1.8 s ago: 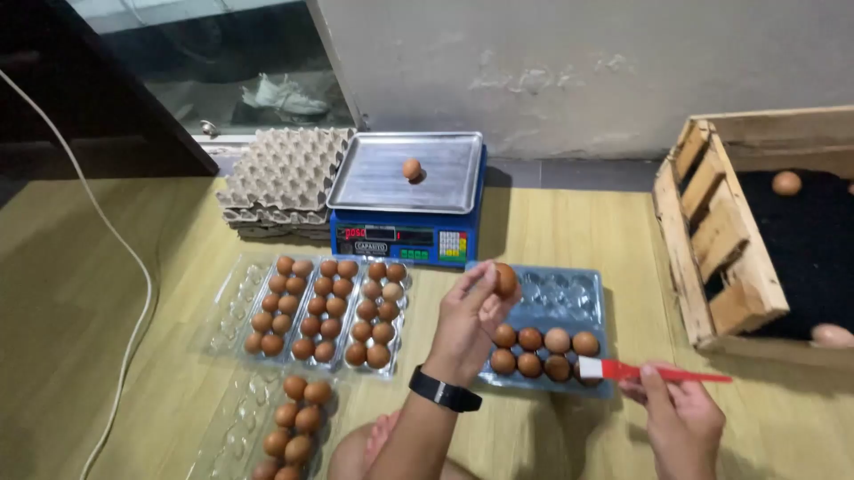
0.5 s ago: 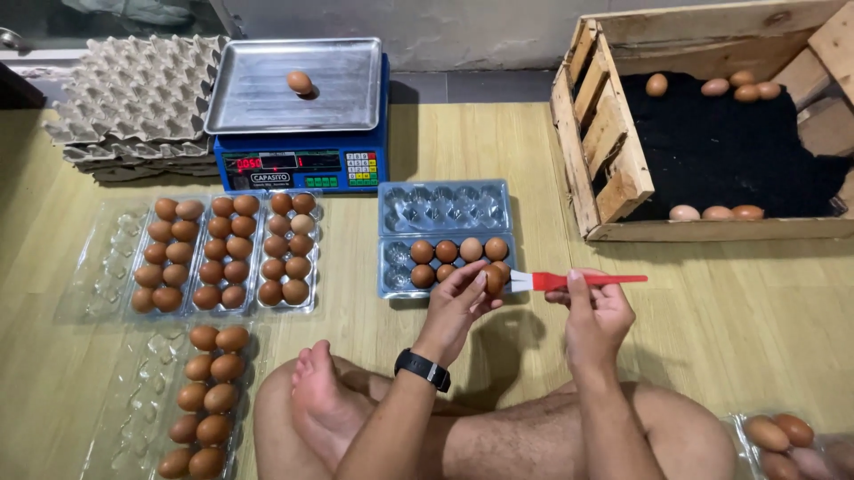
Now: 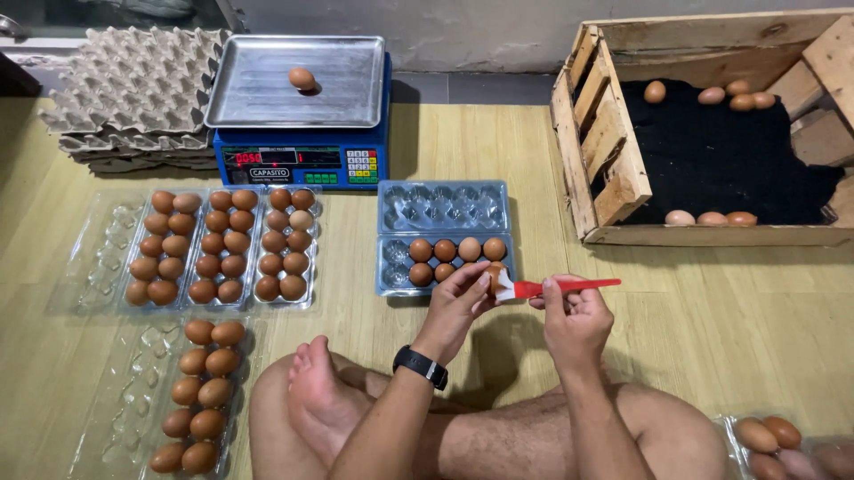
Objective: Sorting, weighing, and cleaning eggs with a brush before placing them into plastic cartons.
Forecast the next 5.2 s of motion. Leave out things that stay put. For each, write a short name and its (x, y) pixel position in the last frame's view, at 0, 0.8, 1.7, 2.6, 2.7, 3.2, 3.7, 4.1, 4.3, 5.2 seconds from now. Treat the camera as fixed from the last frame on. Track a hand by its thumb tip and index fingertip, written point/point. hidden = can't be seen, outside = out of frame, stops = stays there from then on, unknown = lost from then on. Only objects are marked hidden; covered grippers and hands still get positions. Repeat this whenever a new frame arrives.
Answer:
right hand: (547, 283)/(553, 278) (569, 278)/(571, 274) (547, 280)/(552, 277) (547, 276)/(553, 274) (545, 278)/(551, 274) (554, 272)/(558, 270) (554, 278)/(557, 277) (546, 279)/(551, 278) (551, 276)/(553, 275) (559, 276)/(563, 276)

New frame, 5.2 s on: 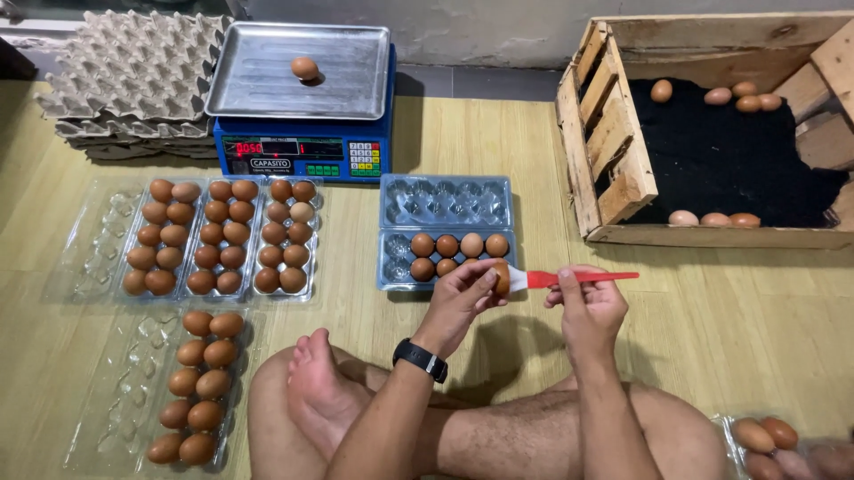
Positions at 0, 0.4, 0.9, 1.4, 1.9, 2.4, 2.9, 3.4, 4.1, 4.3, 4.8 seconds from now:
red brush with white bristles: (571, 277) (566, 277) (567, 277) (567, 275) (563, 277) (572, 275) (576, 277) (565, 291) (582, 291) (552, 300) (561, 284)
left hand: (496, 269)/(498, 256) (501, 276)/(498, 262) (504, 280)/(497, 264) (504, 279)/(498, 263) (497, 273)/(501, 257) (501, 276)/(498, 254) (501, 275)/(501, 255) (502, 281)/(503, 263) (504, 290)/(505, 272) (499, 286)/(502, 268) (498, 281)/(503, 263)
right hand: (565, 271)/(569, 270) (556, 271)/(560, 269) (559, 270)/(563, 269) (559, 268)/(564, 266) (557, 272)/(561, 270) (563, 270)/(567, 267) (567, 270)/(571, 268) (555, 286)/(563, 286) (578, 287)/(580, 284) (542, 297)/(546, 293) (554, 279)/(559, 277)

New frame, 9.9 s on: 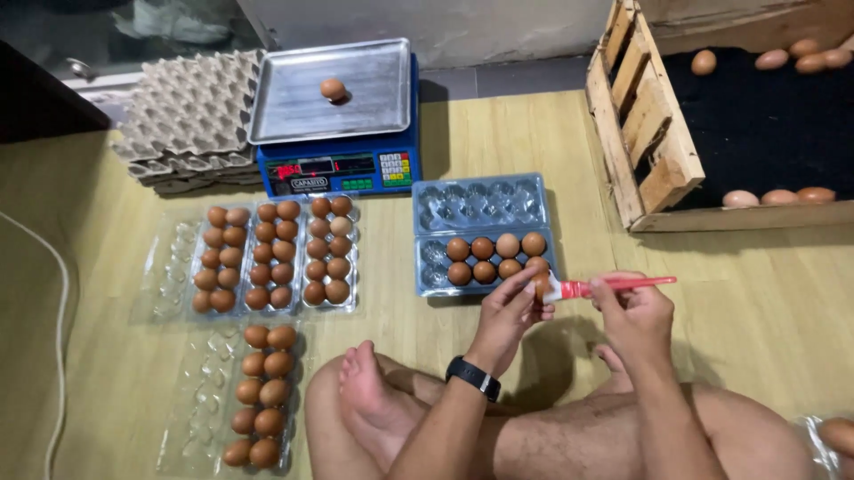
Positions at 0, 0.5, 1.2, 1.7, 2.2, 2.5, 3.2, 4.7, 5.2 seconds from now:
right hand: (595, 283)/(601, 280) (600, 281)/(602, 279) (582, 292)/(589, 290) (593, 278)/(599, 275) (599, 276)/(603, 272) (598, 276)/(600, 273) (583, 291)/(585, 287) stops

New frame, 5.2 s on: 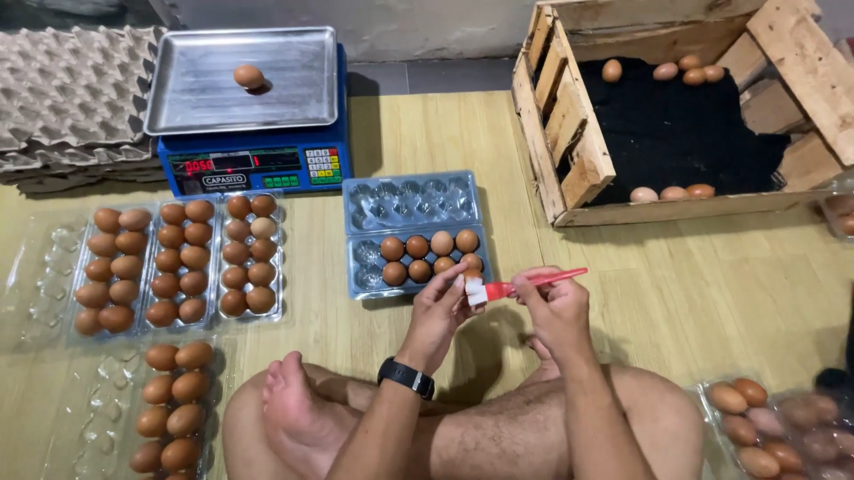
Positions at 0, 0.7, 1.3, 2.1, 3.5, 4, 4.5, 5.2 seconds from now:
brown egg: (471, 280) (470, 282) (468, 284) (465, 284) (373, 245) (373, 247) (373, 246) (371, 254)
red brush with white bristles: (526, 283) (539, 271) (531, 275) (531, 274) hidden hidden hidden (536, 283)
left hand: (462, 278)/(466, 262) (471, 280)/(468, 264) (468, 280)/(470, 265) (467, 279)/(464, 265) (378, 247)/(364, 240) (380, 248)/(365, 240) (379, 247)/(364, 240) (308, 139)/(293, 137)
right hand: (515, 280)/(516, 278) (531, 269)/(532, 266) (519, 275)/(520, 272) (518, 270)/(522, 268) unknown

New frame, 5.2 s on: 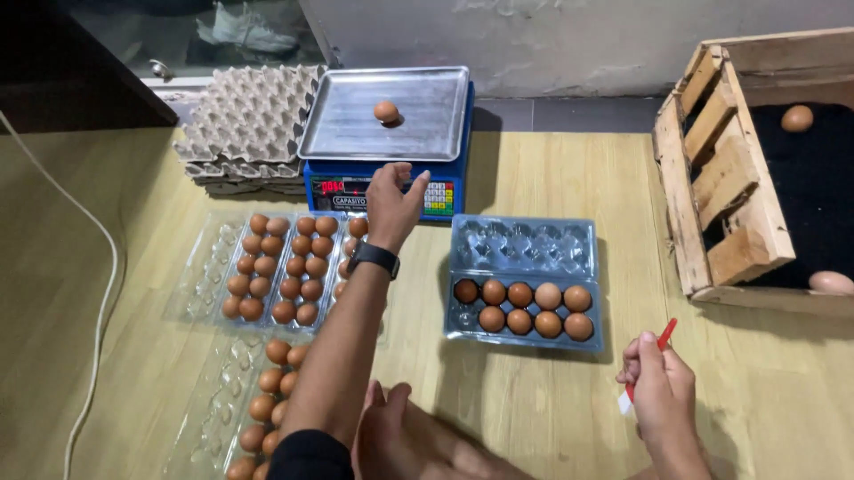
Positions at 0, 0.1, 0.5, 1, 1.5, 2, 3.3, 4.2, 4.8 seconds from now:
red brush with white bristles: (649, 363) (639, 362) (634, 362) (632, 335) (682, 383) (673, 375) (658, 384) (673, 376) (676, 376)
brown egg: (386, 111) (386, 111) (402, 122) (425, 139) (578, 361) (578, 359) (583, 359) (588, 369) (585, 368)
left hand: (423, 175)/(410, 170) (404, 161)/(396, 145) (392, 126)/(397, 109) (435, 145)/(428, 128) (574, 358)/(571, 337) (576, 356)/(574, 331) (581, 362)/(580, 337) stops
right hand: (646, 337)/(625, 359) (636, 334)/(615, 357) (631, 336)/(609, 357) (647, 317)/(612, 325) (688, 381)/(673, 373) (669, 367)/(653, 365) (659, 375)/(646, 378) (671, 372)/(656, 373) (676, 372)/(660, 371)

